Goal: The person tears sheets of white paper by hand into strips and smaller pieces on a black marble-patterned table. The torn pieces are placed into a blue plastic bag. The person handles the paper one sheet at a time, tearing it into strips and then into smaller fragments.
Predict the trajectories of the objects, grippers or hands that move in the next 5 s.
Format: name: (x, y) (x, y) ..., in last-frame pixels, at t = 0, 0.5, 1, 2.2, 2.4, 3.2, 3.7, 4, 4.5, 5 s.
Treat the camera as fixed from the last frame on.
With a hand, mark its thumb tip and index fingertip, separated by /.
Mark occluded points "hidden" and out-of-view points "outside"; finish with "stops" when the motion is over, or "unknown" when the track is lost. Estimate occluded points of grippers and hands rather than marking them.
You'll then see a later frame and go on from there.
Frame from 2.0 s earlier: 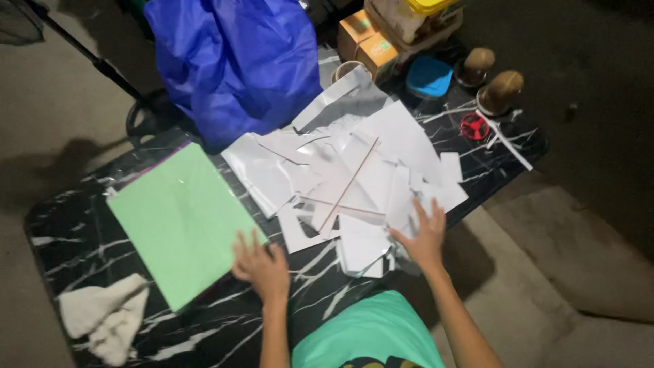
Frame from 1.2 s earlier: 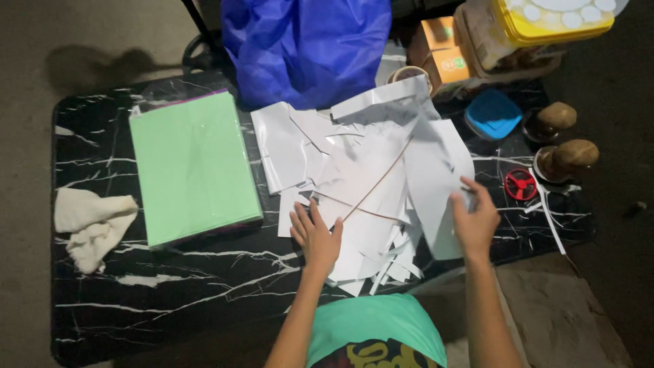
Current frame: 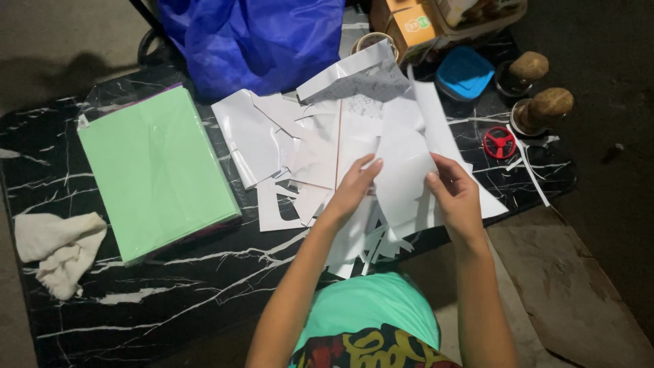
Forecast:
blue bag: (253, 41) (253, 41) (253, 41) (253, 41) (253, 41) (253, 41) outside outside outside (149, 127)
white sheet with grid backing: (404, 164) (329, 171) (293, 191) (343, 157) (340, 154) (375, 173) stops
left hand: (380, 165)/(375, 158) (330, 180)/(314, 146) (258, 197)/(270, 173) (313, 178)/(295, 157) (322, 185)/(311, 162) (283, 199)/(279, 189) (260, 177)/(257, 168) (280, 165)/(277, 155) (261, 146)/(268, 135) (141, 246)/(161, 213)
right hand: (426, 174)/(427, 155) (394, 160)/(411, 140) (326, 182)/(314, 175) (339, 155)/(336, 141) (344, 156)/(341, 144) (312, 20)/outside (300, 5)/(300, 12) (270, 0)/outside outside (242, 217)/(245, 214)

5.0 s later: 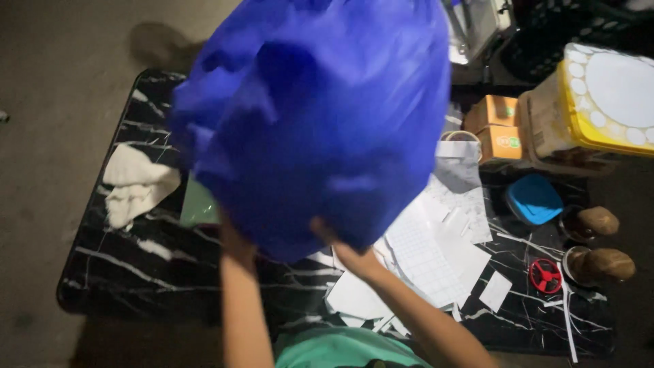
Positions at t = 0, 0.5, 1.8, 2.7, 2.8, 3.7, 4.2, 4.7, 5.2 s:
blue bag: (317, 118) (233, 187) (221, 203) stops
white sheet with grid backing: (421, 250) (421, 250) (432, 227) (423, 231) (426, 219) (398, 244) (395, 238) (400, 237) (425, 213)
left hand: (222, 197)/(244, 180) (153, 216)/(144, 205) (289, 202)/(284, 189) (415, 234)/(417, 219) (403, 225)/(409, 221) (393, 227)/(391, 201) (380, 215)/(364, 196) (406, 249)/(397, 216) (341, 202)/(316, 184)
right hand: (324, 218)/(323, 217) (279, 262)/(283, 258) (433, 215)/(444, 214) (441, 215)/(440, 204) (441, 215)/(437, 205) (424, 234)/(423, 212) (417, 222)/(420, 215) (405, 238)/(415, 213) (441, 214)/(440, 206)

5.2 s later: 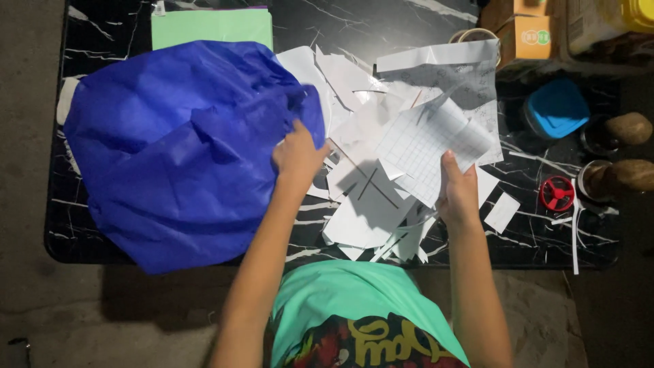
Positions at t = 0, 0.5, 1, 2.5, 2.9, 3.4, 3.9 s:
blue bag: (189, 153) (182, 151) (171, 160) (206, 165) stops
white sheet with grid backing: (429, 148) (457, 125) (416, 101) hidden hidden hidden hidden
translucent red-striped sheets: (370, 158) (370, 158) (370, 158) (370, 158) (434, 147) (430, 146) (429, 139)
left hand: (329, 145)/(299, 124) (302, 192)/(273, 149) (304, 253)/(221, 194) (338, 189)/(339, 170) (381, 180)/(381, 173) (404, 165)/(379, 139) (389, 177)/(379, 141)
right hand: (448, 152)/(447, 141) (455, 139)/(434, 136) (433, 122)/(431, 101) (430, 176)/(468, 145) (475, 153)/(477, 147) (462, 171)/(471, 162) (464, 176)/(470, 161)

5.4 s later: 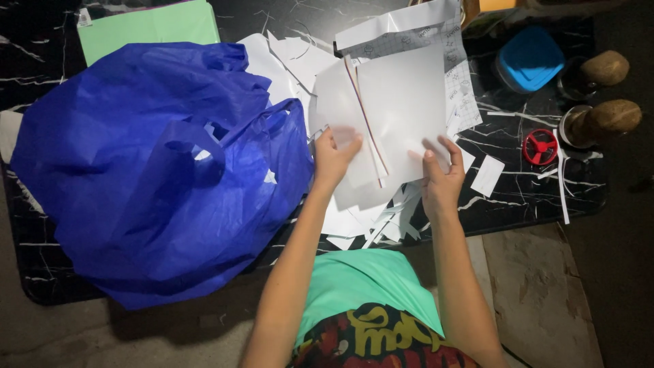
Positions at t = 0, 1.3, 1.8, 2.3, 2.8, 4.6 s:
blue bag: (158, 172) (158, 172) (158, 172) (158, 172) (155, 183) (154, 186)
translucent red-striped sheets: (380, 123) (362, 141) (364, 144) (357, 157) (407, 97) outside
left hand: (359, 138)/(353, 131) (339, 130)/(332, 111) (360, 136)/(346, 119) (349, 132)/(325, 111) (222, 179)/(201, 162) (249, 198)/(236, 183)
right hand: (428, 152)/(437, 138) (389, 197)/(388, 165) (379, 164)/(394, 129) (373, 164)/(378, 140) (412, 115)/(430, 91) unknown

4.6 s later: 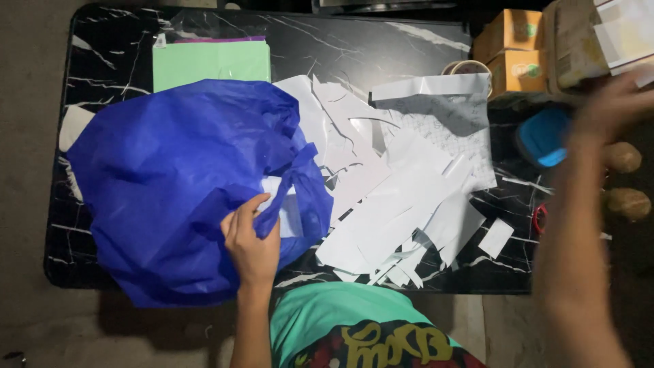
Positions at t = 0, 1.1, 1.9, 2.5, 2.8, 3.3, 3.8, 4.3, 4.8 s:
blue bag: (196, 189) (185, 188) (192, 192) (207, 181) stops
large glossy white sheet: (393, 210) (393, 210) (395, 203) (480, 146) (559, 113) (463, 166) (454, 152) (448, 132) (444, 138)
pointed pale cardstock offcut: (353, 148) (364, 132) stops
left hand: (280, 214)/(272, 198) (265, 232)/(255, 234) (275, 234)/(268, 226) (404, 209)/(399, 174) (423, 203)/(412, 150) (397, 176)/(397, 163) (417, 142)/(418, 132) (436, 151)/(403, 123) (427, 154)/(386, 126)

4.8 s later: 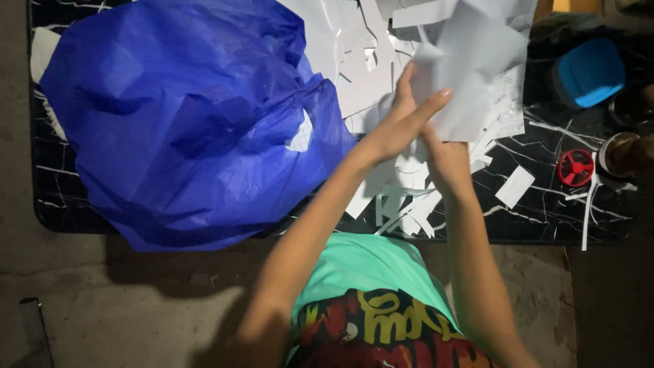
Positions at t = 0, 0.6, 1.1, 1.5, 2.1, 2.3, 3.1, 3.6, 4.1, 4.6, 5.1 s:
blue bag: (189, 121) (189, 121) (185, 126) (174, 131) (171, 134) (151, 141) (142, 150) (146, 129) (182, 140) (195, 135) (195, 135)
large glossy white sheet: (468, 74) (471, 94) (533, 52) (303, 130) (304, 192) (297, 171) (260, 140) (263, 146) stops
gray printed sheet with folded edge: (480, 61) (480, 61) (480, 61) (480, 61) (480, 61) (480, 61) (480, 61) (480, 61) (452, 53) (490, 46) outside
left hand: (445, 95)/(397, 63) (335, 114)/(314, 82) (339, 214)/(321, 198) (242, 187)/(231, 193) (177, 180)/(187, 191) (184, 175)/(124, 147) (340, 280)/(333, 264) (289, 253)/(282, 221) (304, 250)/(282, 184) (336, 214)/(323, 172) (328, 120)/(360, 104)
right hand: (417, 130)/(431, 107) (460, 114)/(470, 105) (472, 108)/(464, 96) (324, 148)/(326, 143) (331, 185)/(335, 183) (312, 157)/(317, 152) (214, 165)/(205, 136) (254, 124)/(244, 102) (500, 56)/(534, 45) (555, 42)/(559, 41) (501, 106)/(493, 97)

